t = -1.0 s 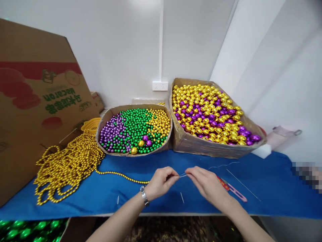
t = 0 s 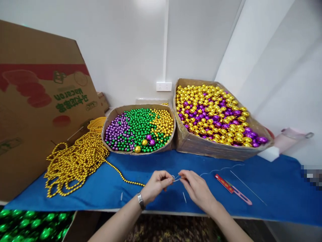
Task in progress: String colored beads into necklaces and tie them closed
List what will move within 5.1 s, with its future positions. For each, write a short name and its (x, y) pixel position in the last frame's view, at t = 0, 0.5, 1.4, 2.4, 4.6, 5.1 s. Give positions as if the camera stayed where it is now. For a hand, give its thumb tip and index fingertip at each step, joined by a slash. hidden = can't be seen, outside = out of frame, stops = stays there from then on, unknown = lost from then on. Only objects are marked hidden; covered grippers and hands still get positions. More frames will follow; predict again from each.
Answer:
gold bead strand: (120, 173) (120, 174) (124, 174) (126, 175) (147, 153) (146, 160)
left hand: (175, 179)/(173, 183) (175, 177)/(175, 182) (175, 174)/(175, 181) (179, 175)/(179, 182) (45, 126)/(50, 124) unknown
right hand: (182, 179)/(178, 176) (178, 181)/(174, 178) (186, 170)/(184, 172) (193, 172)/(190, 174) unknown

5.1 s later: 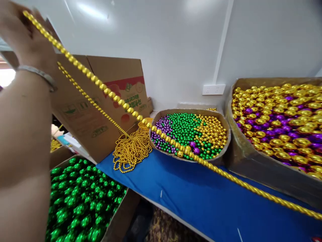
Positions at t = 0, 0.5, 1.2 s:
gold bead strand: (188, 166) (186, 172) (177, 189)

